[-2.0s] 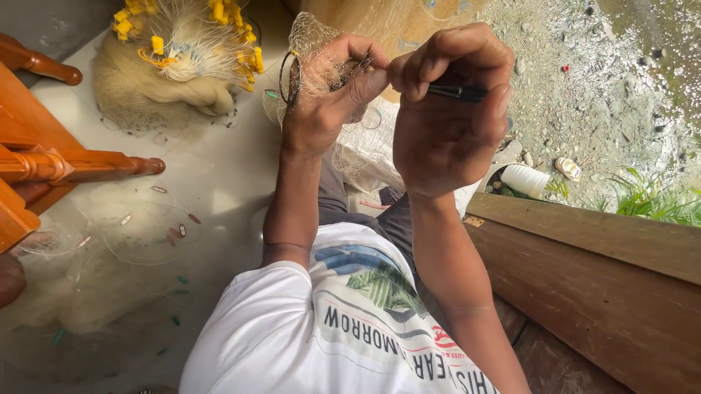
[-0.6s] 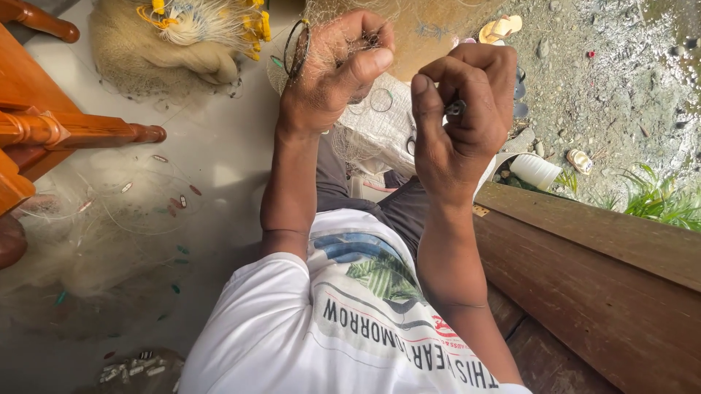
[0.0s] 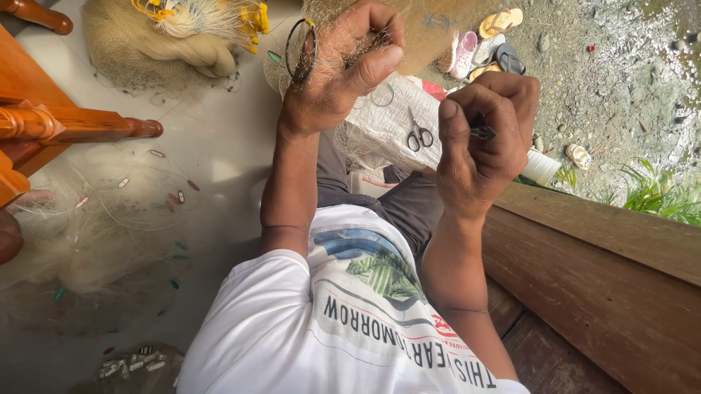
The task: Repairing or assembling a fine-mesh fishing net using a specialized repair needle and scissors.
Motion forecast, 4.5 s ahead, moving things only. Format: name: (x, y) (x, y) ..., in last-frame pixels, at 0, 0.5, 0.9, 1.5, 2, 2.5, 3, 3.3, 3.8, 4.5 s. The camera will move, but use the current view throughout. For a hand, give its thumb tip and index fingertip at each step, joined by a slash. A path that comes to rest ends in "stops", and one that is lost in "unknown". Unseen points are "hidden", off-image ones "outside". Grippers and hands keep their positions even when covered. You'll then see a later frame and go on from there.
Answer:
black netting needle: (481, 132) (488, 137) (478, 115) (401, 60) (389, 55) (332, 174) (405, 62) (426, 106) (440, 116) (455, 126)
fine-mesh fishing net: (326, 49) (324, 48) (316, 58) (306, 68) (300, 62) (300, 60) (301, 60) (308, 59) (315, 65) (313, 68)
left hand: (393, 57)/(401, 45) (388, 54)/(402, 38) (385, 60)/(389, 43) (377, 73)/(384, 56) (372, 67)/(376, 62) (370, 71)/(379, 53) (372, 71)/(384, 56) (378, 65)/(387, 53) (387, 70)/(394, 57) (384, 69)/(389, 55)
right hand: (448, 97)/(451, 99) (451, 104)/(455, 106) (477, 126)/(484, 47) (397, 67)/(391, 42) (383, 64)/(394, 25) (322, 206)/(316, 216) (407, 77)/(415, 66) (423, 108)/(437, 77) (509, 154)/(500, 140) (420, 123)/(419, 122)

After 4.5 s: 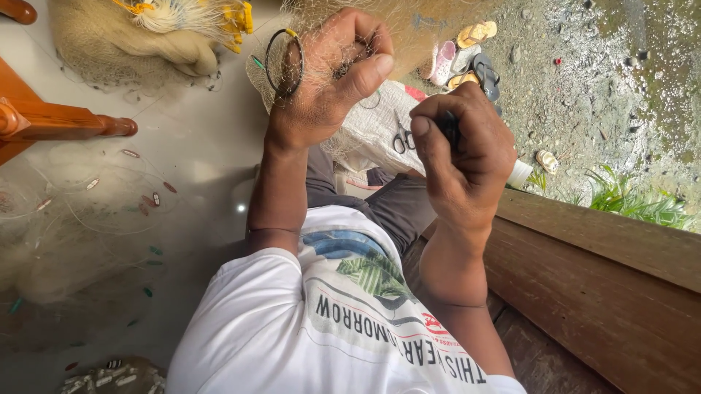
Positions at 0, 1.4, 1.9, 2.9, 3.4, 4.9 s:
black netting needle: (449, 126) (436, 132) (426, 114) (379, 35) (400, 46) (405, 51)
fine-mesh fishing net: (312, 63) (307, 48) (308, 60) (288, 41) (286, 41) (291, 54)
left hand: (383, 68)/(387, 55) (373, 68)/(383, 50) (380, 69)/(386, 48) (348, 41)/(358, 26) (350, 43)/(359, 33) (358, 51)/(361, 42)
right hand: (416, 123)/(415, 121) (404, 129)/(402, 125) (395, 102)/(405, 55) (379, 45)/(384, 18) (387, 46)/(413, 20) (406, 64)/(399, 42)

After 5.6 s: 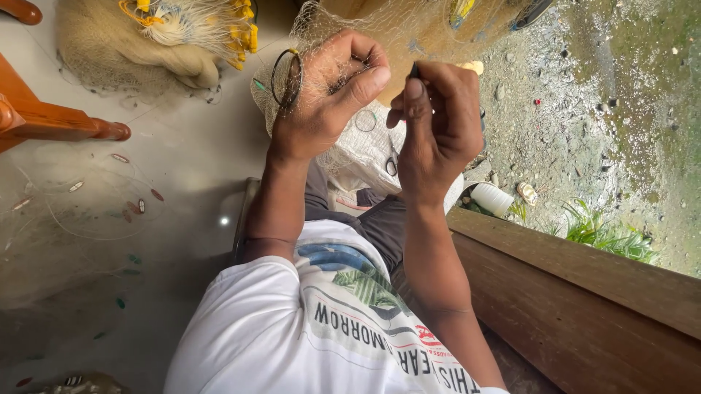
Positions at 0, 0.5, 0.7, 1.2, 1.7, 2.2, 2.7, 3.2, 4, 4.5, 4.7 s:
black netting needle: (415, 74) (403, 101) (415, 94) (447, 64) (456, 87) (438, 88) (435, 103) (463, 68) (398, 81) (395, 76) (391, 70)
fine-mesh fishing net: (318, 74) (311, 71) (305, 73) (301, 62) (299, 59) (295, 59) (310, 69) (309, 63) (305, 67) stops
left hand: (381, 79)/(385, 73) (383, 71)/(388, 58) (378, 60)/(378, 48) (369, 54)/(370, 44) (368, 47)/(372, 33) (365, 45)/(370, 35) (385, 80)/(388, 61) (375, 66)/(386, 58) (369, 61)/(378, 56) (364, 62)/(375, 55) (365, 65)/(377, 59)
right hand: (410, 86)/(415, 67) (410, 87)/(414, 68) (418, 72)/(420, 46) (419, 57)/(416, 59) (414, 65)/(459, 30) (393, 46)/(402, 41) (386, 62)/(394, 50) (453, 85)/(459, 20) (399, 88)/(395, 68) (399, 86)/(393, 66) (395, 80)/(387, 63)

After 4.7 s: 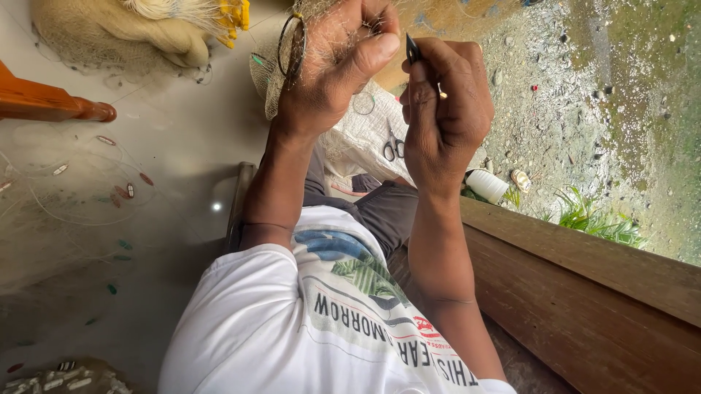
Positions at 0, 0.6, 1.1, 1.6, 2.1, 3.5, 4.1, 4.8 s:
black netting needle: (413, 53) (419, 46) (420, 45) (430, 39) (552, 132) (437, 111) (469, 111) (434, 85)
fine-mesh fishing net: (318, 44) (321, 45) (322, 45) (324, 51) (324, 53) (325, 53) (327, 63) (326, 75)
left hand: (387, 45)/(399, 39) (388, 49)/(404, 37) (392, 49)/(404, 45) (417, 59)/(424, 44) (413, 57)/(416, 44) (412, 65)/(414, 49) (399, 57)/(405, 53) (401, 50)/(400, 41)
right hand: (416, 64)/(409, 45) (424, 55)/(414, 38) (427, 51)/(416, 36) (434, 57)/(445, 13) (552, 141)/(561, 125) (408, 106)/(406, 106) (443, 101)/(442, 108) (441, 97)/(444, 75)

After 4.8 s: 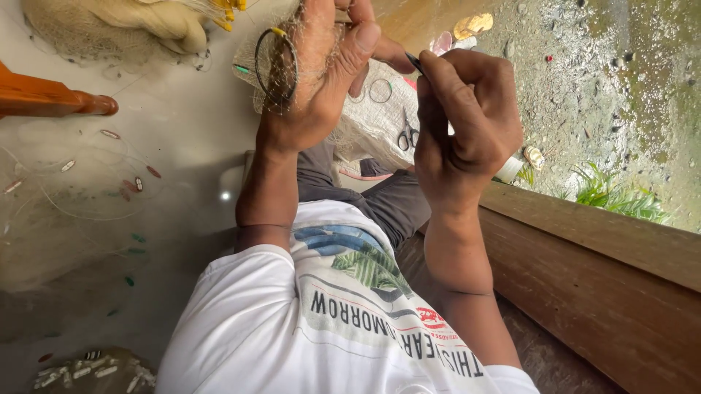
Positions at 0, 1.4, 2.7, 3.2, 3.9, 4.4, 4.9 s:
black netting needle: (418, 66) (426, 67) hidden (410, 11) (444, 13) (467, 43) outside
fine-mesh fishing net: (298, 66) (303, 60) (305, 60) (287, 34) (288, 45) (297, 48) (287, 47)
left hand: (374, 30)/(374, 20) (393, 54)/(378, 41) (406, 47)/(373, 39) (378, 42)/(341, 16) (403, 39)/(355, 33) (385, 19)/(413, 15) (384, 29)/(398, 30)
right hand: (429, 78)/(426, 53) (420, 73)/(477, 21) unknown

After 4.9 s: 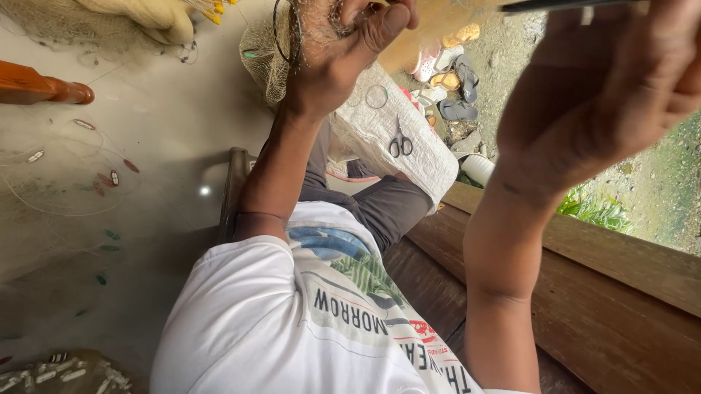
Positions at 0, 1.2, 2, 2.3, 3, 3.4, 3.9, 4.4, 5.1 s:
black netting needle: (553, 4) hidden hidden hidden (489, 104) (461, 102) (466, 73) (498, 102) (572, 197)
fine-mesh fishing net: (301, 38) (297, 42) (301, 43) (311, 38) (344, 44) (361, 42) (366, 45) (447, 44) (434, 56)
left hand: (398, 27)/(410, 29) (390, 34)/(369, 29) (395, 31)/(361, 28) (403, 35)/(369, 27) (412, 50)/(400, 47) (423, 42)/(387, 31) (406, 46)/(384, 32) (471, 20)/(436, 4) (457, 63)/(429, 53)
right hand: (648, 58)/(668, 18) (461, 6)/(471, 17) (479, 12)/(483, 29) (498, 24)/(512, 52) (459, 81)/(458, 77) (443, 91)/(457, 66) (437, 63)/(440, 59) (482, 71)/(483, 69) (589, 220)/(576, 177)

